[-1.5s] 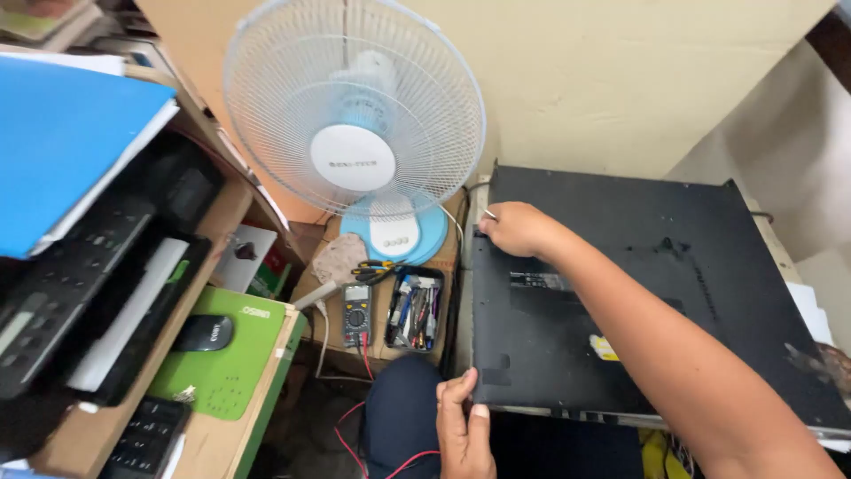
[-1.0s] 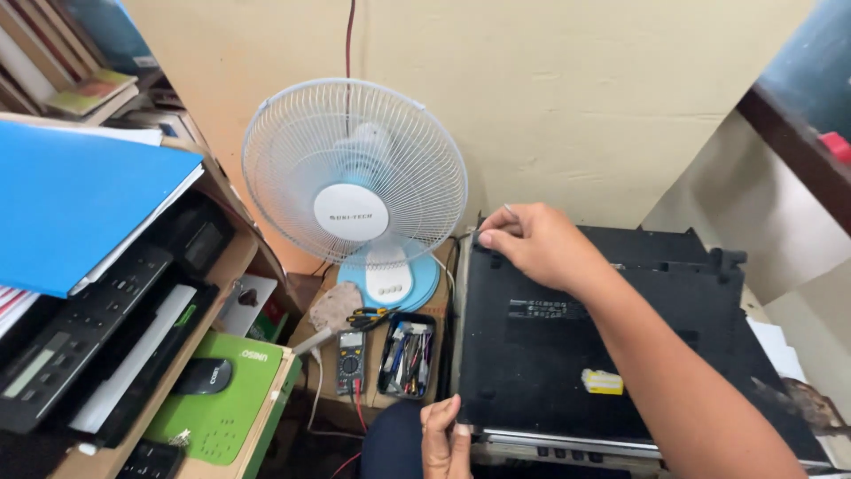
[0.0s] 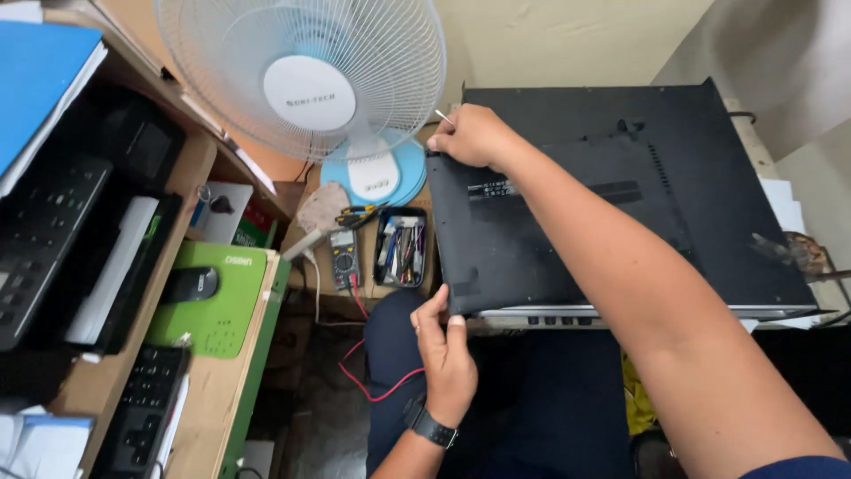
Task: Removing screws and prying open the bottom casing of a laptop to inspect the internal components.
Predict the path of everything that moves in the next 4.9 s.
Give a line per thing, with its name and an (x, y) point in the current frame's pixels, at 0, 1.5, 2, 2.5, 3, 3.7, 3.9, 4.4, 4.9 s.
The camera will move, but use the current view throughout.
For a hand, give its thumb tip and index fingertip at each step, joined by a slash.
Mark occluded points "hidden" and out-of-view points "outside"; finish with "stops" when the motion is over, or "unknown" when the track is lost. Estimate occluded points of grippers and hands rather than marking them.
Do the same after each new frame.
thin metal pry tool: (444, 118) (486, 349) (485, 347) (485, 350) (509, 350) (485, 358) (484, 355) (474, 320) (468, 307)
left hand: (453, 321)/(443, 289) (451, 311)/(446, 272) (454, 318)/(452, 276) (453, 317)/(449, 275) (452, 315)/(449, 277) (453, 316)/(450, 276) (451, 316)/(451, 274) (451, 315)/(453, 275) (450, 309)/(452, 267)
right hand: (428, 141)/(434, 154) (475, 320)/(471, 309) (475, 320)/(468, 306) (476, 321)/(467, 307) (504, 312)/(498, 302) (468, 323)/(460, 312) (469, 319)/(460, 311) (473, 312)/(466, 310) (470, 308)/(474, 308)

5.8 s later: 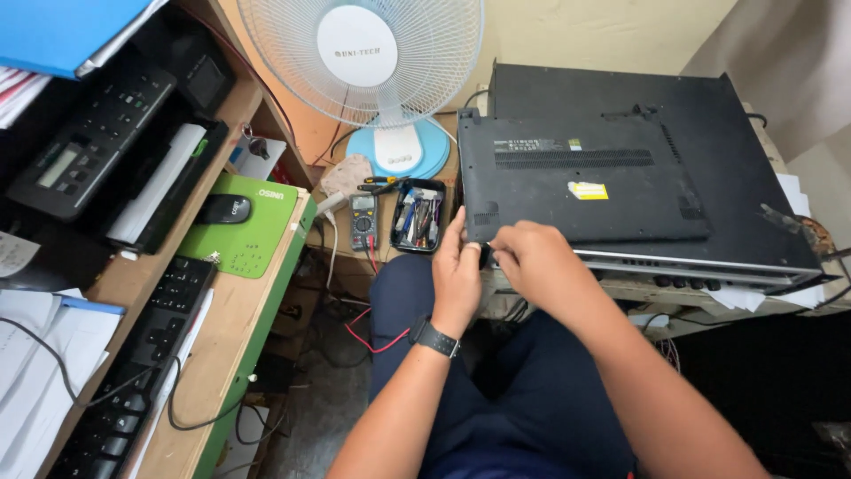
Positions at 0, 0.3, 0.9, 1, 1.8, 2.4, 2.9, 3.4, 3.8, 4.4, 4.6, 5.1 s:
thin metal pry tool: (489, 246) (501, 249) (541, 255) (541, 253) (542, 245) (543, 249) (563, 248) (575, 248) (585, 249) (608, 246) (614, 246) (629, 247)
left hand: (470, 251)/(462, 207) (470, 250)/(462, 205) (467, 258)/(459, 214) (465, 258)/(457, 215) (487, 249)/(459, 203) (509, 248)/(458, 210) stops
right hand: (505, 250)/(498, 249) (510, 257)/(505, 253) (543, 261)/(542, 250) (542, 260)/(542, 251) (554, 252)/(550, 259) (549, 255)/(543, 249) (564, 257)/(562, 252) (573, 247)/(572, 253) (583, 255)/(585, 253) (610, 252)/(613, 257) (618, 251)/(616, 253) (632, 254)/(634, 252)

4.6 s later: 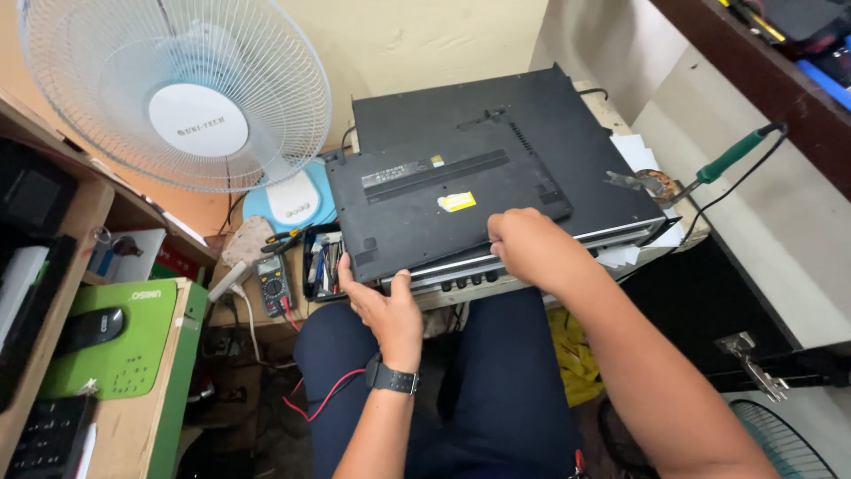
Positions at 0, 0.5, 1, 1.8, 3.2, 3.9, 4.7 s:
thin metal pry tool: (498, 243) (511, 240) (522, 234) (530, 233) hidden (564, 221) hidden
right hand: (501, 248)/(501, 250) (515, 246)/(516, 243) (526, 239)/(526, 238) (535, 235)/(534, 238) (561, 224)/(565, 247) (572, 224)/(566, 224) (599, 225)/(591, 233)

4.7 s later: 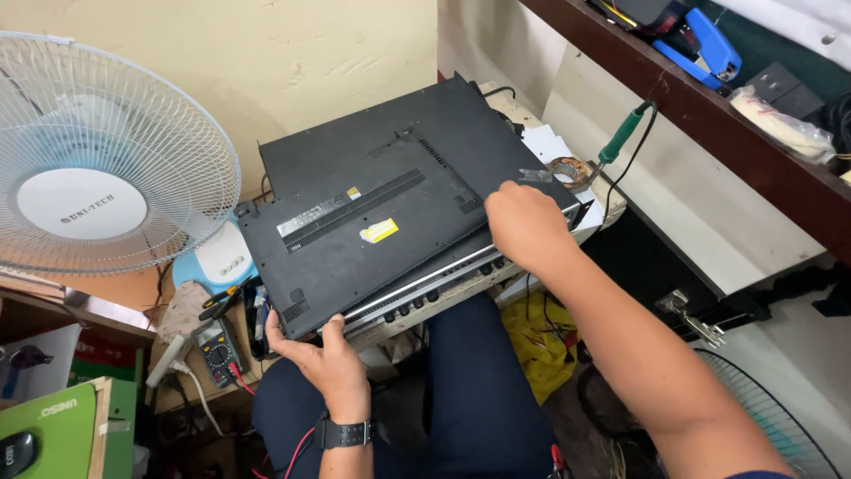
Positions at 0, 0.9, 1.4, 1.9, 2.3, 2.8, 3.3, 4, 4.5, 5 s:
black laptop: (364, 225) (370, 224) (392, 220) (385, 205) (385, 203) (389, 203) stops
thin metal pry tool: hidden hidden hidden (499, 325) (493, 307) (483, 298) (473, 302) (489, 318) (482, 319) (489, 290)
left hand: (331, 321)/(274, 314) (306, 329)/(271, 307) (277, 282)/(267, 247) (264, 220)/(274, 187) (266, 216)/(272, 185) (328, 241)/(264, 191) (359, 271)/(321, 213) (427, 299)/(382, 237) (428, 307)/(381, 244) (426, 310)/(382, 245)
right hand: (521, 223)/(514, 233) (471, 198)/(482, 198) (494, 262)/(513, 255) (473, 296)/(464, 279) (464, 307)/(464, 281) (459, 295)/(463, 289) (451, 302)/(456, 294) (471, 293)/(466, 280) (457, 296)/(459, 286) (487, 303)/(477, 278)

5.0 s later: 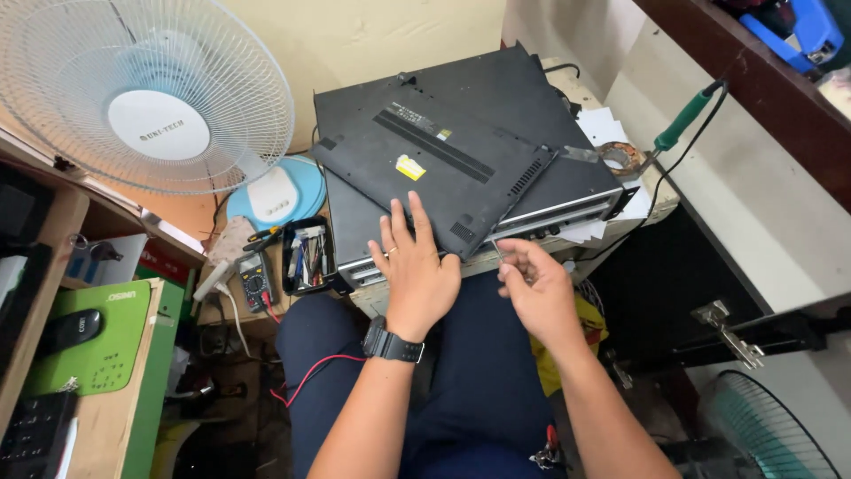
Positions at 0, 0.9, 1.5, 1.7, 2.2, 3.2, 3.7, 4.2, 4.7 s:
black laptop: (424, 160) (429, 160) (432, 160) (431, 160) (429, 160) (426, 158) (432, 158) (433, 170) (419, 186)
thin metal pry tool: (511, 257) (497, 261) (484, 255) (481, 253) (479, 254) hidden hidden hidden hidden
left hand: (444, 264)/(412, 195) (447, 268)/(416, 197) (448, 269)/(413, 199) (446, 269)/(408, 200) (446, 268)/(406, 202) (438, 252)/(396, 203) (376, 162)/(353, 159) (349, 156)/(327, 159) (349, 270)/(325, 269)
right hand: (506, 269)/(501, 243) (497, 268)/(485, 250) (481, 256)/(480, 246) (477, 256)/(479, 247) (476, 256)/(478, 247) (481, 263)/(487, 244) (487, 257)/(513, 232) (503, 249)/(515, 232) (536, 158)/(536, 161)

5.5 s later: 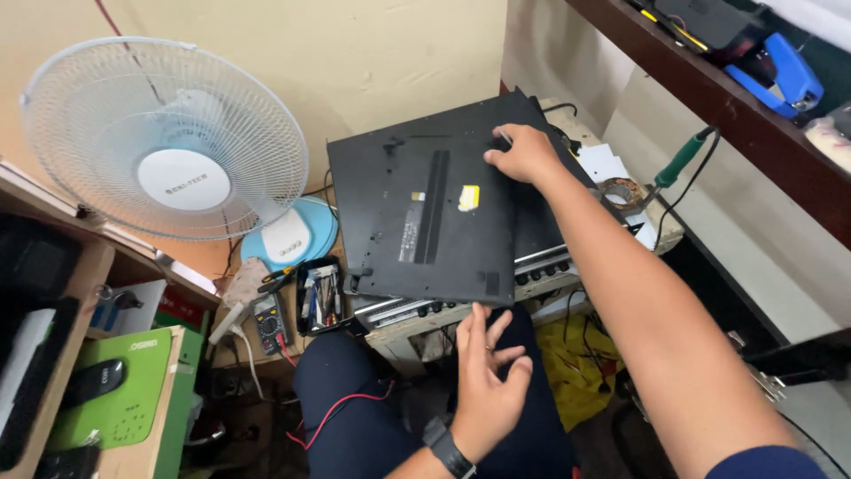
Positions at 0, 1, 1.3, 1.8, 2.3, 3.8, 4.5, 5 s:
black laptop: (439, 210) (444, 194) (441, 190) (436, 191) (439, 186) (439, 204) (432, 203) (430, 206)
thin metal pry tool: hidden (518, 273) (536, 316) (530, 318) (514, 278) hidden hidden (545, 232)
left hand: (521, 356)/(472, 304) (519, 206)/(502, 216) (533, 216)/(512, 221) (531, 222)/(508, 226) (543, 217)/(509, 227) (356, 300)/(345, 260) (390, 293)/(351, 256) (406, 313)/(364, 279)
right hand: (487, 154)/(495, 132) (514, 277)/(507, 260) (513, 277)/(510, 262) (508, 280)/(506, 266) (507, 288)/(506, 269) (509, 263)/(516, 271) (526, 259)/(536, 271) (521, 243)/(543, 266)

